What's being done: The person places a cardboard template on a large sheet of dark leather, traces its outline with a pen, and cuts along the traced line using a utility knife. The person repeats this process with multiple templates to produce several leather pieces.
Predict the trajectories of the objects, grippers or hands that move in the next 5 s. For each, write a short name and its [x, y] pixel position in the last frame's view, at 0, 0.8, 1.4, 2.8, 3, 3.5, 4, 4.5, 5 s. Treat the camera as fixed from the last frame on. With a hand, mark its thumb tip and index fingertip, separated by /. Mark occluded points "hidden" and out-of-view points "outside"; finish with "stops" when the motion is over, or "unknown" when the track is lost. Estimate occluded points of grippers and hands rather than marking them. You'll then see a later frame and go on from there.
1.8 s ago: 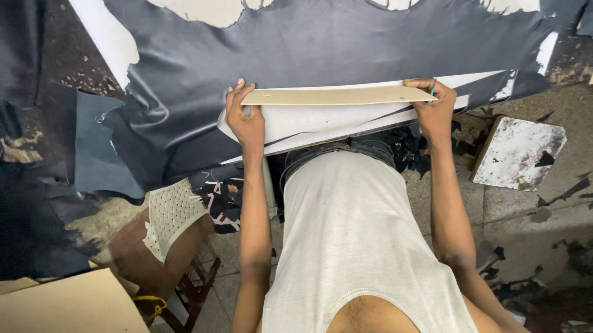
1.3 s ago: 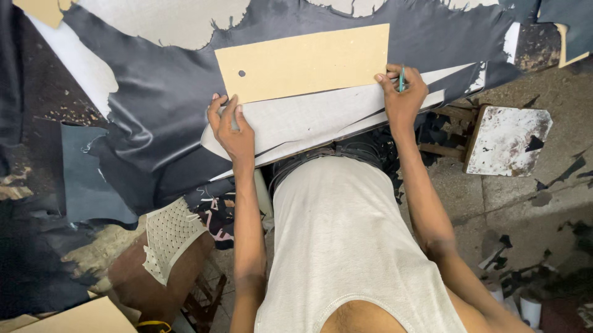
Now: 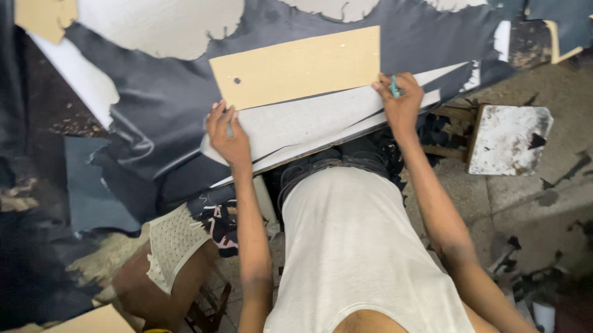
large rectangular cardboard template: [298, 68] [288, 77] stops
teal utility knife: [394, 87] [257, 72] [203, 52] [199, 72] hidden hidden hidden hidden hidden
left hand: [233, 115]/[232, 108] [296, 102]/[243, 80] [298, 97]/[258, 72] [305, 110]/[262, 88] [301, 112]/[248, 87] [295, 91]/[217, 62] [286, 82]/[241, 65] [272, 85]/[251, 71] [270, 80]/[256, 74]
right hand: [373, 86]/[379, 78] [273, 76]/[256, 61] [236, 94]/[222, 108] [210, 73]/[189, 63] [241, 82]/[210, 61] [439, 25]/[421, 10] [317, 126]/[301, 115] [240, 125]/[216, 116] [307, 132]/[293, 120]

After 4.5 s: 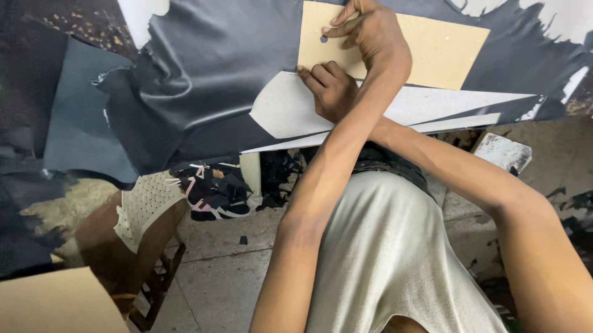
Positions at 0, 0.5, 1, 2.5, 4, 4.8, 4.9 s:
teal utility knife: hidden hidden hidden [485, 110] [502, 79] [475, 122] [467, 133]
left hand: [345, 50]/[332, 28] [346, 44]/[335, 33] [387, 56]/[364, 25] [455, 98]/[499, 61] [457, 105]/[496, 68] [453, 99]/[495, 62] [448, 96]/[489, 59]
right hand: [319, 86]/[301, 70] [370, 109]/[361, 94] [488, 116]/[487, 100] [483, 117]/[483, 105] [501, 76]/[512, 61] [476, 114]/[481, 103] [470, 127]/[473, 118]

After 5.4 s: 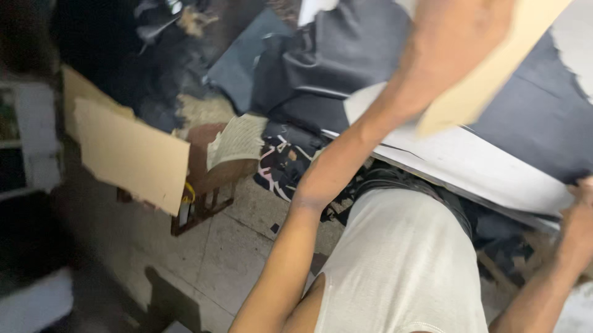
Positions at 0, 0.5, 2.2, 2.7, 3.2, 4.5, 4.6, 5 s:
large rectangular cardboard template: [491, 60] [60, 188] hidden hidden hidden hidden hidden hidden
teal utility knife: hidden hidden outside outside outside [572, 221] [589, 215] outside
black rectangular leather panel: [496, 120] [496, 120] [550, 130] [562, 103] [562, 103] [562, 103] [562, 103] [572, 105]
dark blue-grey rectangular leather panel: hidden hidden hidden hidden outside [480, 160] [500, 136] [509, 109]
left hand: [493, 10]/[481, 8] [136, 230]/[133, 224] [414, 101]/[406, 96] [454, 150]/[451, 125] [441, 91]/[424, 65] [407, 105]/[413, 103] [407, 96]/[411, 89] [434, 91]/[422, 80]
right hand: [571, 167]/[572, 163] [554, 148]/[572, 153] outside unknown

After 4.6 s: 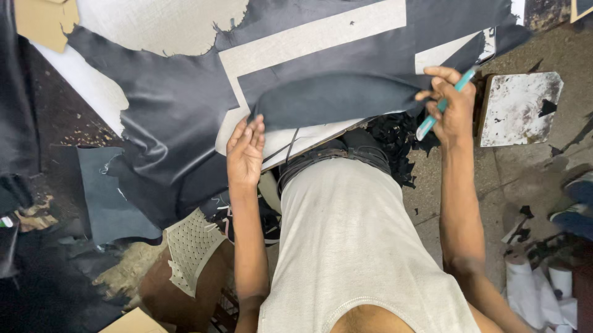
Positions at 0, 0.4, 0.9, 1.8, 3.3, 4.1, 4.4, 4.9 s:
teal utility knife: [446, 104] [435, 48] [423, 56] outside outside outside [374, 2] [362, 15]
black rectangular leather panel: [324, 63] [333, 64] [343, 66] hidden hidden hidden hidden hidden
dark blue-grey rectangular leather panel: [338, 100] [326, 73] [331, 71] hidden hidden hidden hidden hidden
jagged black leather offcut: hidden hidden hidden hidden [484, 7] [417, 22] [387, 24] [278, 54]
thin black leather scrap: hidden hidden hidden hidden outside [319, 168] [271, 184] hidden
left hand: [248, 129]/[250, 117] [262, 109]/[246, 109] [263, 98]/[251, 95] unknown
right hand: [432, 80]/[426, 70] [400, 55]/[423, 47] [408, 53]/[419, 54] outside [375, 29]/outside [408, 32]/outside [365, 23]/[367, 13] [344, 42]/[343, 17]

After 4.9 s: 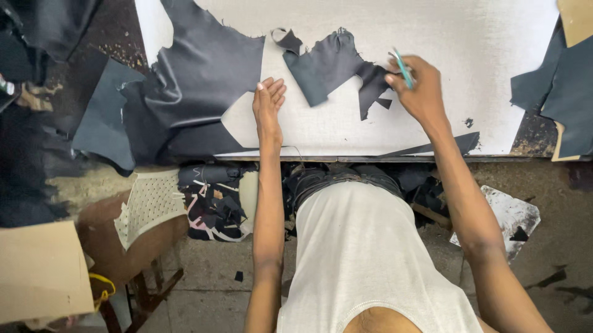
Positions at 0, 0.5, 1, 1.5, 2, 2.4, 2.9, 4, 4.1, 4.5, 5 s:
teal utility knife: [402, 68] [463, 166] [369, 45] [392, 114] [430, 49] [401, 80] [428, 87] outside outside outside outside
jagged black leather offcut: [332, 68] [332, 59] [333, 68] [360, 115] [378, 50] [359, 72] [345, 61] stops
left hand: [262, 85]/[272, 78] [285, 80]/[281, 71] [298, 91]/[298, 91] [327, 90]/[332, 109] [319, 28]/[314, 45] [347, 109]/[346, 84] [306, 55]/[305, 27] [359, 91]/[359, 67] [358, 88]/[357, 65] [356, 87]/[354, 64] [354, 83]/[353, 61]
right hand: [382, 82]/[388, 64] [443, 167]/[447, 169] [356, 58]/[379, 48] [379, 106]/[375, 110] [409, 48]/[414, 67] [383, 90]/[391, 82] [414, 82]/[404, 89] [561, 13]/outside [547, 8]/outside [557, 4]/outside outside

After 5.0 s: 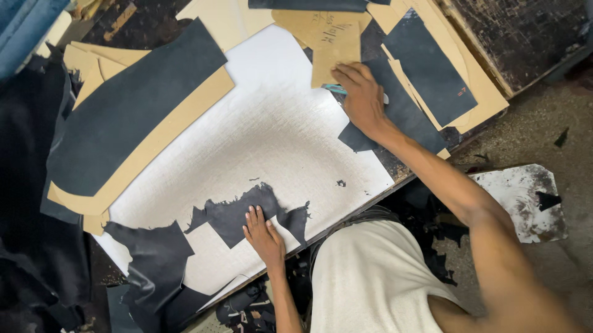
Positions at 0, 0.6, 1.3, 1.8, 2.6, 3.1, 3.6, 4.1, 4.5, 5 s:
teal utility knife: [335, 90] [412, 118] [488, 90] [420, 133] [325, 193] [298, 209] [302, 210] [296, 212] [292, 214] [286, 216]
cardboard template with handwriting: [335, 50] [348, 66] [348, 66] hidden hidden hidden hidden hidden hidden hidden
small narrow cardboard template: hidden hidden [416, 124] [363, 156] [282, 204] [251, 231] [252, 230] [242, 241] stops
left hand: [268, 222]/[260, 207] [270, 225]/[262, 213] [270, 221]/[256, 206] [299, 229]/[290, 210] [240, 261]/[227, 253] [242, 258]/[237, 250] [244, 259]/[239, 250] [284, 256]/[267, 238] [281, 259]/[260, 238] [286, 250]/[272, 219]
right hand: [355, 92]/[338, 74] [400, 131]/[415, 111] [461, 116]/[489, 85] unknown

